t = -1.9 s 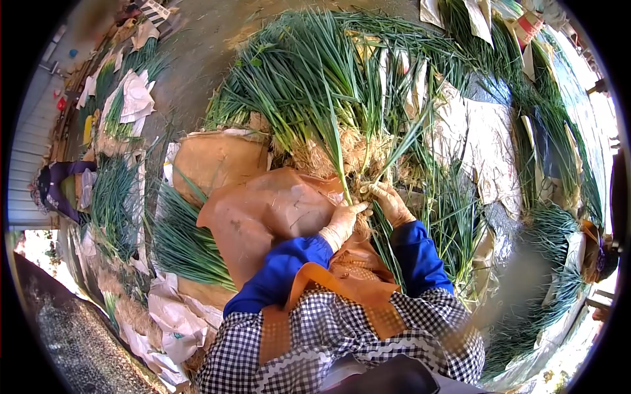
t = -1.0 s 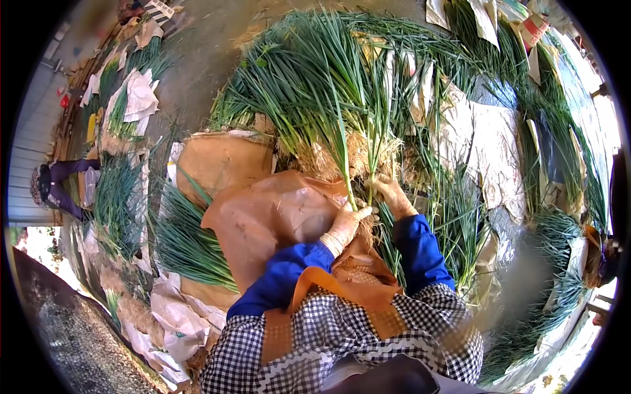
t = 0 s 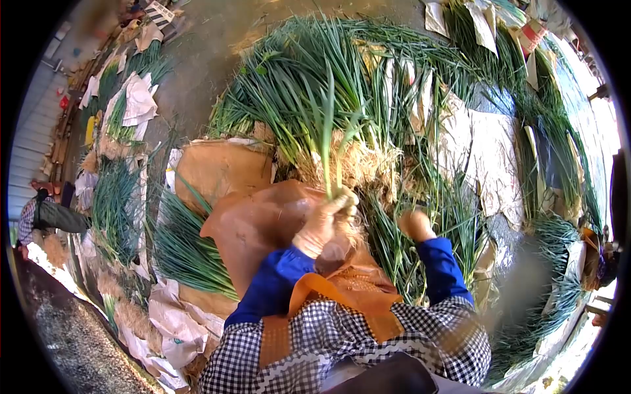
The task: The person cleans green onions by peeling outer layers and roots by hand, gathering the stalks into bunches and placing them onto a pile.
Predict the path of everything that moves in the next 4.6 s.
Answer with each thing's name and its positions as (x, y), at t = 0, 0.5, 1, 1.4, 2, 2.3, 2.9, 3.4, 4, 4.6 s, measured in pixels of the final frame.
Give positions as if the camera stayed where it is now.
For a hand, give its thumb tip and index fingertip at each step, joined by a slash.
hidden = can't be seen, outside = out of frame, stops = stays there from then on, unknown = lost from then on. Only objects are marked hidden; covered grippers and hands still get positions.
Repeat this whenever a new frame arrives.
bunch of green onions: (329, 153) (289, 148) (280, 177) (319, 175) (330, 178) (332, 175) (334, 173) (308, 152) (329, 171) (331, 172)
left hand: (347, 195)/(352, 194) (310, 178)/(313, 187) (346, 201)/(355, 207) (364, 217)/(362, 212) (366, 219)/(365, 209) (368, 220)/(365, 215) (354, 210)/(359, 216) (343, 206)/(347, 199) (361, 216)/(365, 214) (361, 215)/(361, 211)
right hand: (401, 219)/(410, 218) (390, 145)/(386, 147) (379, 200)/(369, 198) (352, 196)/(364, 199) (367, 192)/(373, 194) (357, 172)/(366, 176) (438, 241)/(438, 244) (378, 175)/(385, 175) (421, 229)/(419, 236) (391, 242)/(395, 246)

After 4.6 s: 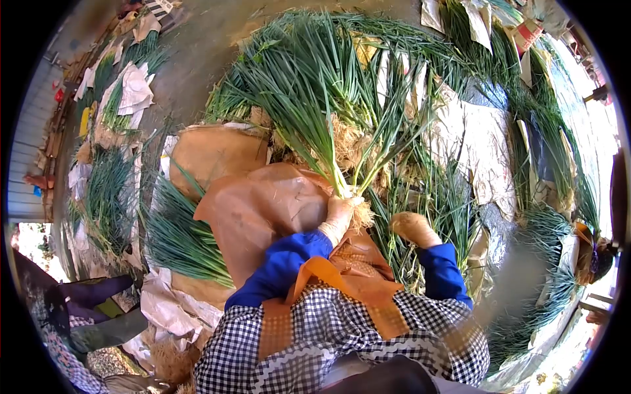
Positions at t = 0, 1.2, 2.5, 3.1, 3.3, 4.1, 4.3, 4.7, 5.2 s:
bunch of green onions: (327, 153) (294, 130) (320, 150) (318, 149) (318, 149) (317, 151) stops
left hand: (357, 196)/(357, 191) (315, 159)/(325, 155) (350, 185)/(355, 187) (345, 185)/(351, 183) (342, 190)/(355, 181) (339, 187)/(351, 184) (339, 187)/(351, 183) (336, 185)/(347, 184) (336, 183)/(347, 181)
right hand: (387, 221)/(391, 225) (377, 155)/(374, 155) (401, 210)/(413, 209) (414, 238)/(417, 234) (383, 161)/(371, 164) (403, 213)/(405, 209) (352, 147)/(351, 147) (351, 157)/(349, 159) (392, 201)/(392, 197)

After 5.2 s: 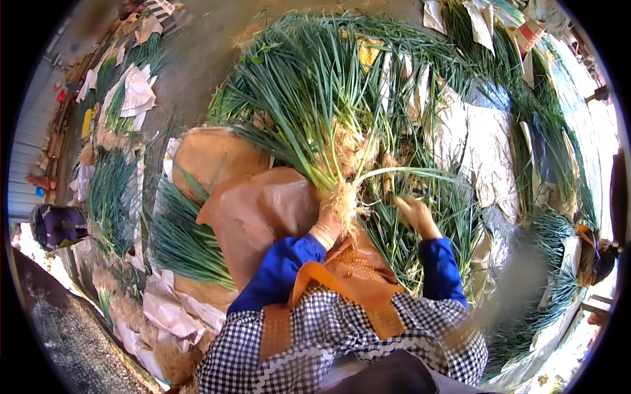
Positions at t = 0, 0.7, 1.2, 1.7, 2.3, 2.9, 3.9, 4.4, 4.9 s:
bunch of green onions: (315, 153) (279, 133) (286, 161) (307, 165) (314, 165) (310, 166) (307, 161) (310, 162) (270, 145)
left hand: (339, 187)/(350, 185) (298, 152)/(320, 141) (330, 183)/(340, 173) (361, 202)/(363, 197) (355, 195)/(356, 187) (349, 191)/(351, 186) (342, 191)/(350, 185) (344, 192)/(351, 185) (255, 152)/(281, 142)
right hand: (395, 205)/(395, 200) (380, 137)/(380, 134) (382, 150)/(378, 150) (358, 157)/(370, 160) (380, 164)/(383, 156) (390, 242)/(389, 246) (360, 163)/(353, 167) (378, 189)/(377, 189) (448, 139)/(438, 140)

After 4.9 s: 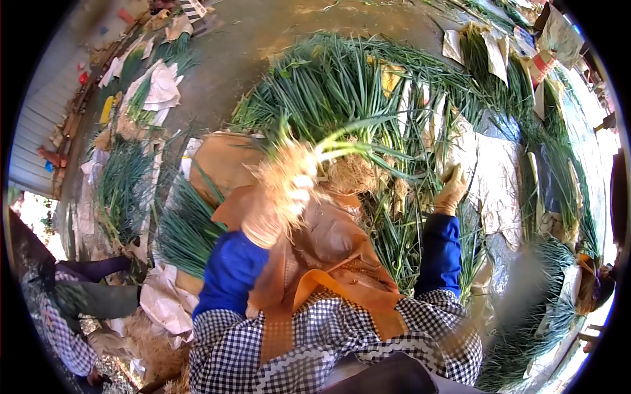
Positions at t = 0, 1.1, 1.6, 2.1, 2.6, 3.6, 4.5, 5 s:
bunch of green onions: (301, 153) (296, 96) (283, 74) (215, 79) (212, 200) (219, 250) hidden hidden
left hand: (286, 157)/(311, 151) (204, 58)/(240, 40) (190, 26)/(221, 6) (159, 42)/(184, 25) unknown
right hand: (458, 164)/(449, 165) (359, 216)/(356, 214) (346, 151)/(349, 148) (270, 100)/(266, 90) unknown

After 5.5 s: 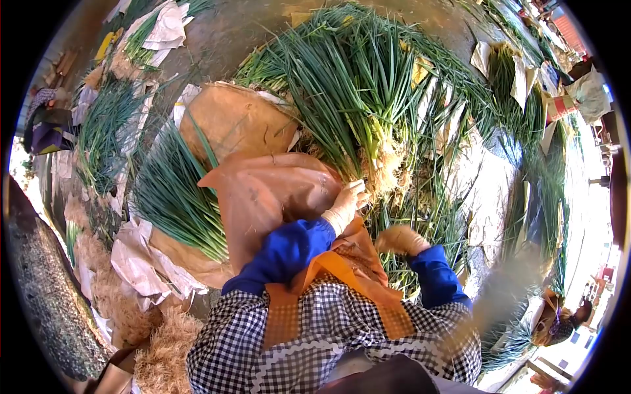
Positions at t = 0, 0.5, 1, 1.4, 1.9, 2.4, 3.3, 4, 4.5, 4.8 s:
bunch of green onions: (342, 153) (334, 157) (318, 171) (315, 160) (319, 153) (330, 158) (327, 151) (321, 137) (317, 157) (323, 159)
left hand: (360, 183)/(364, 181) (362, 191)/(366, 191) (332, 182)/(332, 174) (339, 183)/(344, 183) (346, 188)/(347, 184) (352, 196)/(355, 190) (335, 184)/(350, 187) (350, 181)/(347, 169) (343, 187)/(348, 187) (340, 189)/(346, 189)
right hand: (376, 232)/(376, 227) (349, 174)/(351, 162) (336, 163)/(344, 156) (383, 220)/(386, 225) (343, 157)/(337, 158) (353, 194)/(358, 190) (337, 180)/(347, 184) (344, 153)/(342, 145) (365, 183)/(366, 187) (351, 160)/(351, 166)

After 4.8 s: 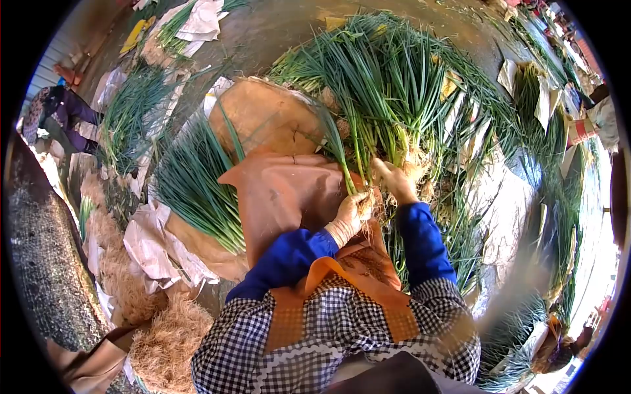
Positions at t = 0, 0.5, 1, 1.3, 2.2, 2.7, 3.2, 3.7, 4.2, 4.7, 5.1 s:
bunch of green onions: (350, 160) (347, 151) (349, 151) (353, 156) (348, 154) (351, 152) (362, 157) (363, 145) (342, 153) (354, 164) (352, 165)
left hand: (364, 191)/(370, 191) (357, 186)/(364, 185) (361, 186)/(369, 193) (366, 186)/(373, 189) (359, 185)/(366, 186) (360, 186)/(367, 186) (374, 191)/(380, 190) (373, 182)/(380, 187) (379, 181)/(385, 179) (387, 204)/(386, 200) (388, 207)/(389, 201)
right hand: (377, 163)/(376, 169) (420, 229)/(417, 223) (369, 152)/(362, 158) (382, 183)/(384, 183) (406, 204)/(401, 214) (368, 189)/(367, 186) (389, 217)/(388, 221) (394, 260)/(400, 255) (407, 150)/(407, 153) (444, 227)/(443, 230) (391, 194)/(396, 189)

